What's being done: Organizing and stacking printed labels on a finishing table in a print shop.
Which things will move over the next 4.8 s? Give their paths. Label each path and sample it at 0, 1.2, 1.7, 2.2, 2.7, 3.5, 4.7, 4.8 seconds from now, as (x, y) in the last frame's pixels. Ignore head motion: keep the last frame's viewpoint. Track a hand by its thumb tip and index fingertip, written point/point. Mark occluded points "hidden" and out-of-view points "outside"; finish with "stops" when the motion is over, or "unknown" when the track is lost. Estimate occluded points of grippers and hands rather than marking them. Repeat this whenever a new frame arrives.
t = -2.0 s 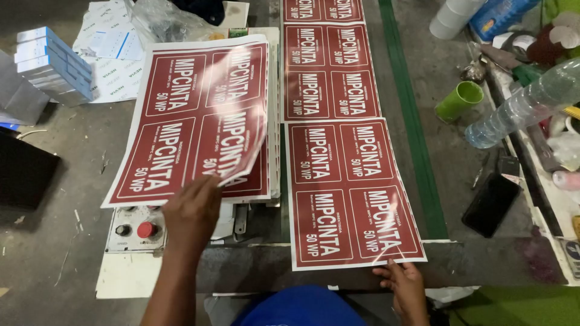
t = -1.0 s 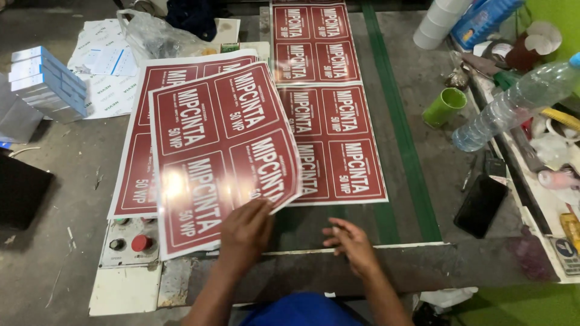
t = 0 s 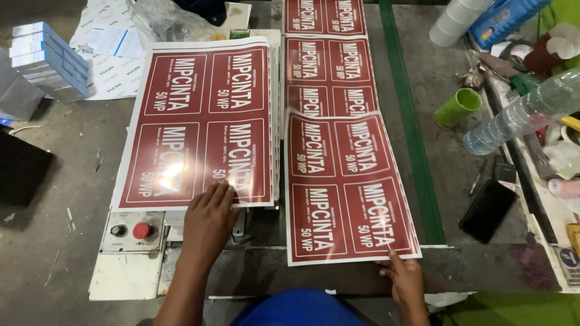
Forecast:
red MIPCINTA label sheet: (346, 186) outside stops
red MIPCINTA label sheet: (201, 125) (193, 124) (269, 155) (344, 185) (340, 194) outside stops
red MIPCINTA label sheet: hidden (184, 126) (184, 126) (184, 126) (202, 123) (200, 146) (221, 139) (249, 141)
left hand: (237, 206)/(230, 188) (224, 187)/(233, 181) (308, 236)/(304, 214) (230, 202)/(225, 188) (227, 191)/(222, 184) (247, 192)/(246, 185) (305, 215)/(303, 198) (299, 214)/(298, 199)
right hand: (392, 250)/(390, 246) (362, 233)/(359, 223) (333, 219)/(328, 212) (391, 252)/(388, 248) (387, 260)/(384, 254) (352, 207)/(363, 188) (321, 198)/(316, 188) (339, 196)/(336, 188)

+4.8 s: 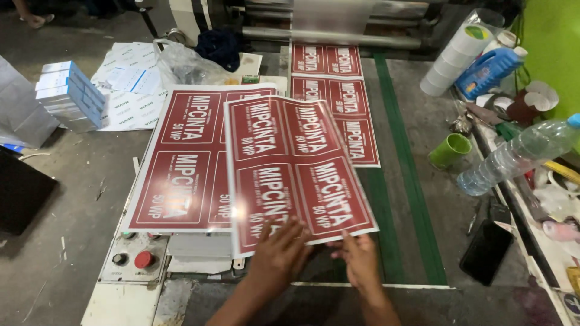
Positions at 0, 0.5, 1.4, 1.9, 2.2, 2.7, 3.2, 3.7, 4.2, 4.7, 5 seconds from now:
red MIPCINTA label sheet: (292, 170) (352, 197) (332, 67) stops
red MIPCINTA label sheet: (195, 152) (195, 152) (253, 163) (288, 185) (338, 194) (352, 207) (346, 183) (343, 81) stops
red MIPCINTA label sheet: hidden hidden (211, 154) (211, 154) (211, 154) (235, 151) (229, 154) (246, 164) (296, 188) (355, 218) (349, 213)
red MIPCINTA label sheet: hidden hidden hidden hidden hidden hidden hidden (179, 164) (179, 164) (229, 150) (233, 152)
left hand: (307, 246)/(306, 231) (248, 233)/(246, 217) (276, 229)/(276, 220) (296, 246)/(290, 230) (258, 234)/(247, 213) (240, 217)/(238, 208) (235, 215)/(234, 207) (282, 234)/(283, 221) (285, 239)/(281, 223) (243, 221)/(242, 213) (242, 215)/(238, 209)
right hand: (343, 231)/(340, 223) (389, 258)/(388, 255) (345, 241)/(341, 233) (344, 246)/(339, 241) (382, 262)/(378, 259) (393, 281)/(392, 275) (380, 241)/(377, 239) (341, 247)/(336, 238) (364, 245)/(361, 241) (403, 286)/(401, 280) (389, 284)/(387, 279)

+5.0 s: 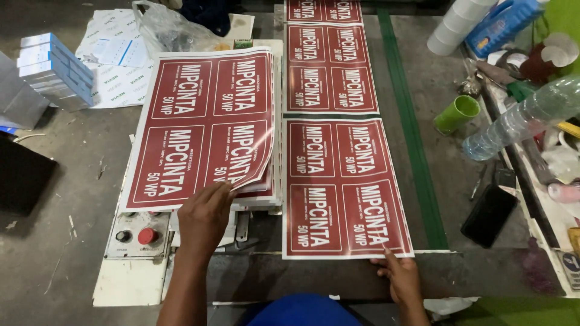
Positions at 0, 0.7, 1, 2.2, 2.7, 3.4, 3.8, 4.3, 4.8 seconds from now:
red MIPCINTA label sheet: (342, 186) (323, 25) stops
red MIPCINTA label sheet: (204, 127) (193, 137) (229, 179) (346, 194) (332, 82) stops
red MIPCINTA label sheet: hidden hidden (158, 135) (204, 126) (194, 134) (280, 165) (351, 187) (348, 200) (343, 176)
red MIPCINTA label sheet: hidden hidden hidden hidden (172, 140) (172, 140) (172, 140) (209, 132) (209, 133)
left hand: (233, 192)/(228, 186) (239, 196)/(239, 190) (313, 226)/(307, 213) (223, 193)/(219, 188) (211, 190)/(208, 185) (291, 225)/(287, 211) (234, 205)/(231, 192) (225, 194)/(220, 187) (200, 183)/(198, 178)
right hand: (387, 250)/(384, 245) (368, 227)/(364, 220) (325, 220)/(314, 216) (390, 256)/(388, 252) (380, 229)/(377, 224) (353, 221)/(350, 212) (401, 252)/(398, 247) (391, 264)/(389, 259) (379, 231)/(376, 231)

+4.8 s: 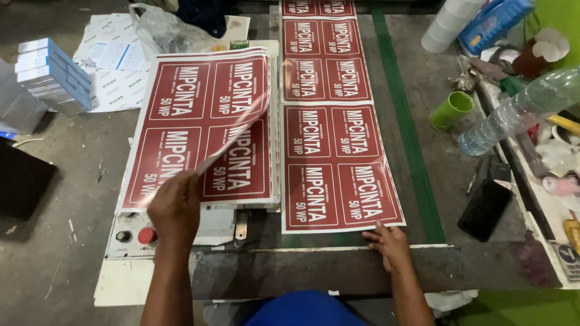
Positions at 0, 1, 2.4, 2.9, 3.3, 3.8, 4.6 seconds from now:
red MIPCINTA label sheet: (338, 168) (311, 34) (311, 34) (311, 34) (311, 34) (311, 34) hidden
red MIPCINTA label sheet: (199, 125) (194, 173) (334, 159) (330, 124) stops
red MIPCINTA label sheet: (240, 168) (240, 168) (197, 127) (207, 139) (259, 166) (350, 177) (337, 164)
red MIPCINTA label sheet: hidden hidden hidden (131, 143) (131, 143) (131, 143) (207, 136)
left hand: (197, 179)/(195, 175) (284, 214)/(277, 197) (216, 195)/(213, 188) (241, 201)/(240, 194) (312, 232)/(306, 211) (233, 204)/(224, 187) (229, 195)/(225, 190)
right hand: (378, 223)/(375, 224) (337, 202)/(325, 194) (383, 218)/(379, 215) (358, 212)/(354, 207) (328, 210)/(323, 206) (398, 241)/(397, 236) (375, 219)/(374, 217)

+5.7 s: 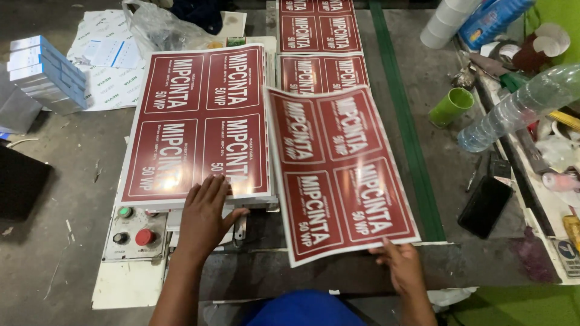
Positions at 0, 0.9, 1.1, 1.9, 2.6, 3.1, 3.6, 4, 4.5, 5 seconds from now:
red MIPCINTA label sheet: (340, 172) (339, 182) (336, 171) (317, 36) stops
red MIPCINTA label sheet: (199, 122) (212, 134) (212, 136) (269, 164) (354, 193) (345, 187) (316, 70) stops
red MIPCINTA label sheet: hidden (134, 162) (134, 162) (134, 162) (199, 125) (204, 125) (196, 128) (246, 162) (326, 167) (347, 193)
red MIPCINTA label sheet: hidden hidden hidden hidden hidden hidden hidden (160, 159) (201, 145) (184, 140)
left hand: (244, 208)/(228, 183) (238, 198)/(234, 193) (238, 198)/(234, 193) (301, 230)/(298, 213) (227, 196)/(226, 189) (222, 199)/(223, 192) (209, 189)/(206, 184) (304, 235)/(306, 216) (263, 241)/(247, 200) (225, 199)/(224, 188)
right hand: (385, 239)/(381, 236) (379, 248)/(376, 243) (375, 229)/(371, 228) (337, 217)/(333, 210) (400, 258)/(395, 254) (385, 260)/(383, 253) (378, 236)/(378, 229) (327, 229)/(318, 218) (385, 230)/(382, 225) (399, 262)/(399, 255)

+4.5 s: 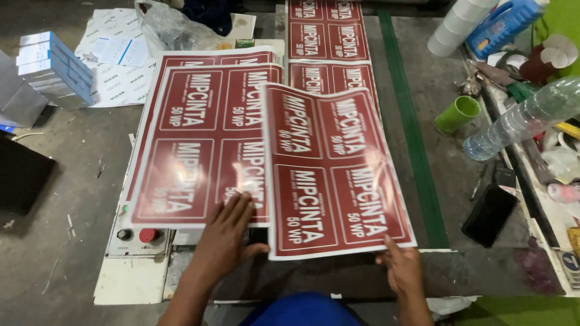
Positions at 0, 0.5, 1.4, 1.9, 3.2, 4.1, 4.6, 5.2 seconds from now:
red MIPCINTA label sheet: (335, 172) (354, 199) (336, 159) stops
red MIPCINTA label sheet: (208, 145) (193, 139) (196, 151) (240, 175) (346, 195) (341, 86) stops
red MIPCINTA label sheet: (145, 127) (145, 127) (145, 127) (145, 127) (213, 128) (255, 172) (330, 180) (359, 207)
red MIPCINTA label sheet: hidden hidden hidden hidden hidden (156, 135) (156, 135) (213, 133)
left hand: (267, 243)/(252, 202) (230, 199)/(229, 189) (230, 204)/(230, 194) (292, 239)/(293, 224) (232, 195)/(231, 189) (305, 240)/(305, 223) (261, 205)/(261, 196) (228, 196)/(226, 188)
right hand: (387, 237)/(385, 232) (400, 269)/(401, 263) (389, 242)/(387, 236) (305, 244)/(301, 231) (395, 261)/(392, 254) (325, 240)/(321, 224) (376, 247)/(374, 246) (398, 278)/(396, 272)

